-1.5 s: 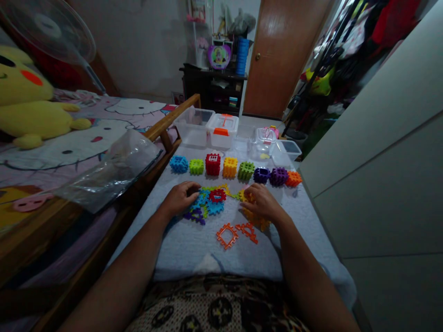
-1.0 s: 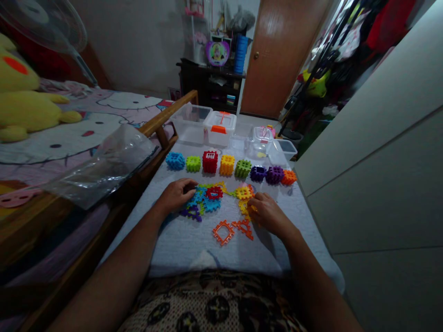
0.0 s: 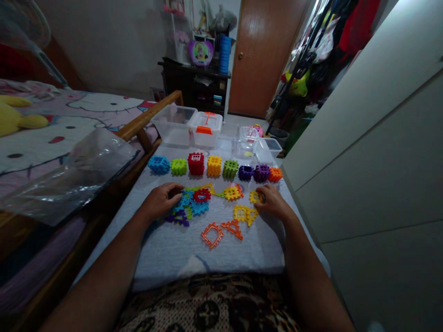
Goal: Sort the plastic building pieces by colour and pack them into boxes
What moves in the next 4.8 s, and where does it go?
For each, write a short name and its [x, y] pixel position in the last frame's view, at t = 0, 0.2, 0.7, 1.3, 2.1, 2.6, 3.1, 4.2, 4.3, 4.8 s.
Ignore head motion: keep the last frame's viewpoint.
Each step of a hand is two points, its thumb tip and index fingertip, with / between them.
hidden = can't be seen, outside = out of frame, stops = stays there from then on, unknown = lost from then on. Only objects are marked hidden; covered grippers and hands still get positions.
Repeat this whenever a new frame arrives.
yellow lattice square piece: [232, 193] [232, 193] [230, 194] [229, 195] [214, 162] hidden hidden hidden hidden hidden
yellow square piece: [255, 197] [244, 193] [233, 191] [230, 192] [214, 159] stops
red square frame piece: [202, 195] [202, 195] [202, 195] [202, 195] [202, 195] [202, 195] [219, 194] hidden hidden hidden
right hand: [256, 203]/[254, 193] [245, 202]/[241, 188] [234, 200]/[230, 188] [232, 201]/[230, 191] [215, 166]/[216, 155] [214, 199]/[204, 194] [225, 190]/[218, 187] [203, 205]/[203, 197] [203, 205]/[204, 199] [206, 202]/[205, 200]

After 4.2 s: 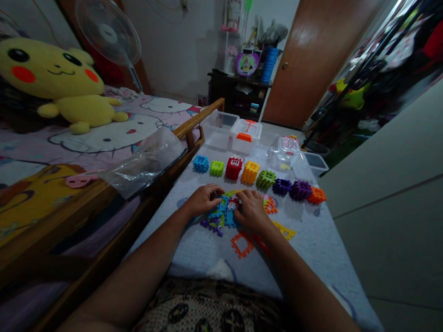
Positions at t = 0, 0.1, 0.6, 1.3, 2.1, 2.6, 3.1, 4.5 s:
red square piece with white window: [234, 202] [234, 204] [236, 204] [259, 197] [255, 205] [253, 207] [252, 208] [246, 206]
left hand: [221, 201]/[225, 196] [221, 201]/[225, 196] [221, 201]/[225, 196] [221, 201]/[225, 197] [221, 201]/[224, 196] [220, 196]/[223, 191] [243, 214]/[249, 196] [242, 214]/[248, 201]
right hand: [235, 210]/[235, 202] [235, 210]/[236, 205] [240, 208]/[239, 206] [261, 198]/[261, 198] [256, 212]/[254, 201] [254, 215]/[253, 204] [251, 214]/[252, 205] [247, 214]/[247, 202]

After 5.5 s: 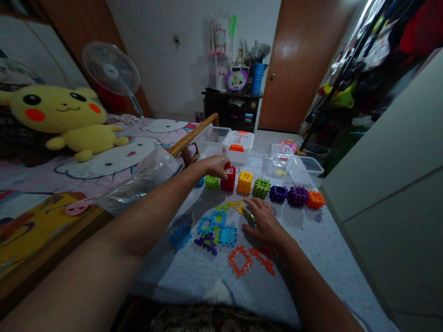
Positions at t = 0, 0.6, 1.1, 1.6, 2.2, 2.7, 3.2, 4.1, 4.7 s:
blue solid square piece: [228, 235] [228, 235] [228, 235] [231, 230] [243, 219] [242, 224] [242, 225] [241, 222] [242, 226]
blue square window piece: [219, 219] [219, 219] [219, 219] [220, 218] [234, 214] [247, 209] [243, 220] [244, 214] [244, 222]
left hand: [224, 179]/[228, 171] [226, 181]/[229, 171] [213, 208]/[218, 196] [215, 229]/[225, 209] [234, 224]/[240, 204] [222, 207]/[225, 195] [213, 204]/[216, 198] [215, 207]/[218, 200] [215, 206]/[218, 201]
right hand: [246, 225]/[243, 201] [246, 225]/[242, 202] [235, 233]/[232, 224] [234, 234]/[233, 229] [242, 221]/[238, 204] [251, 208]/[246, 203] [237, 232]/[239, 209] [245, 218]/[245, 202] [243, 230]/[242, 207]

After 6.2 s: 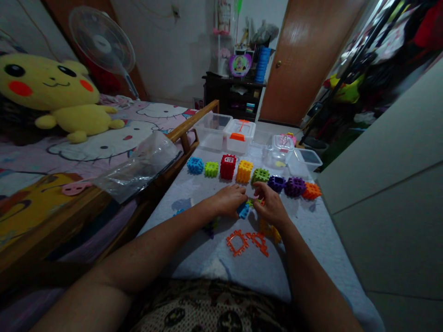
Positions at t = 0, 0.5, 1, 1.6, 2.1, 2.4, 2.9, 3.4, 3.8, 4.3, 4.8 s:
blue solid square piece: [244, 212] [245, 213] [232, 212] [196, 161] [196, 162] hidden hidden hidden hidden hidden hidden
blue square window piece: [244, 208] [245, 209] [232, 208] [195, 158] stops
blue square piece with round hole: [209, 206] [209, 206] [209, 206] [209, 206] [209, 206] [209, 206] [212, 207] [215, 206] [218, 204] [214, 205] [217, 209]
purple triangle piece: [208, 229] [208, 229] [208, 229] [208, 229] [208, 229] [208, 229] [208, 229] [227, 208] [224, 209] [233, 206] [251, 206]
lime green square frame piece: [210, 220] [210, 220] [210, 220] [210, 220] [210, 220] [210, 220] [210, 220] [214, 214] [216, 211] [219, 206] [224, 207]
left hand: [238, 215]/[243, 207] [239, 215]/[244, 206] [226, 216]/[233, 203] [190, 164]/[194, 157] [191, 165]/[197, 156] [198, 168]/[206, 151] [205, 230]/[216, 208] [224, 210]/[232, 205] [215, 214]/[223, 198] [212, 210]/[218, 199] [217, 218]/[218, 203]
right hand: [256, 201]/[252, 187] [256, 201]/[251, 189] [257, 201]/[251, 189] [255, 202]/[248, 194] [255, 203]/[248, 194] [254, 202]/[248, 194] [252, 202]/[246, 197] [249, 203]/[245, 198] [233, 212]/[228, 210] [248, 210]/[243, 208] [261, 205]/[261, 204]

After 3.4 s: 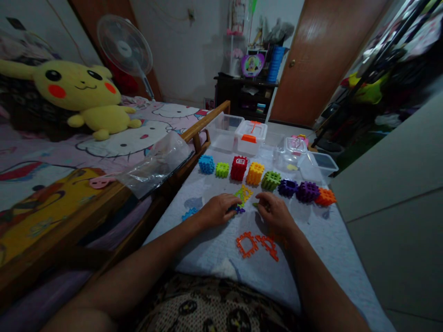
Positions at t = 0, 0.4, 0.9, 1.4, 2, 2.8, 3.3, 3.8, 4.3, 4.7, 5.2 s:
blue lattice square piece: [189, 215] [189, 215] [189, 215] [189, 215] [194, 215] [215, 207] [213, 210] [227, 212] [231, 213] [232, 213] [206, 157]
blue square piece with round hole: [226, 206] [229, 205] [225, 205] [227, 210] [227, 212] [227, 212] [227, 212] [231, 215] [232, 216] [232, 216] [208, 161]
purple triangle piece: [238, 209] [235, 210] [243, 208] [261, 209] [268, 211] stops
lime green square frame piece: [224, 215] [227, 211] [230, 207] [234, 208] [236, 209] [254, 205] stops
left hand: [234, 211]/[242, 206] [225, 215]/[233, 199] [222, 210]/[228, 200] [226, 218]/[228, 203] [198, 226]/[201, 205] [214, 208]/[224, 201] [214, 217]/[214, 203] [225, 219]/[235, 206] [231, 223]/[236, 208] [230, 223]/[235, 211] [204, 162]/[209, 152]
right hand: [259, 206]/[255, 200] [243, 213]/[238, 211] [258, 212]/[253, 210] [271, 208]/[272, 208] [241, 218]/[236, 213] [255, 211]/[254, 210] [261, 205]/[258, 198] stops

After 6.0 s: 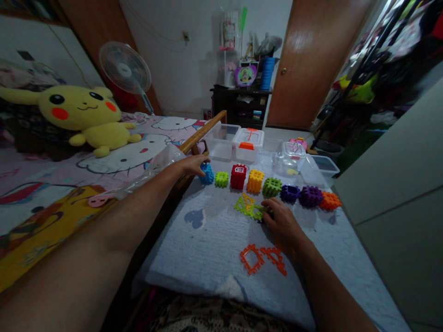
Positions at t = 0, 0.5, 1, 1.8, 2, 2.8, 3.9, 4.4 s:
lime green square frame piece: [255, 213] [257, 213] [257, 209] [229, 222] [231, 222] [221, 175] stops
left hand: [203, 175]/[211, 163] [233, 208]/[241, 201] [251, 209]/[256, 207] [231, 231]/[231, 216] [232, 230]/[231, 217] [217, 181]/[219, 171] [234, 202]/[237, 195] [250, 249]/[253, 248]
right hand: [265, 212]/[260, 208] [265, 216]/[264, 207] [270, 204]/[264, 203] [282, 213]/[279, 213] [281, 210]/[279, 209] [282, 215]/[279, 215] stops

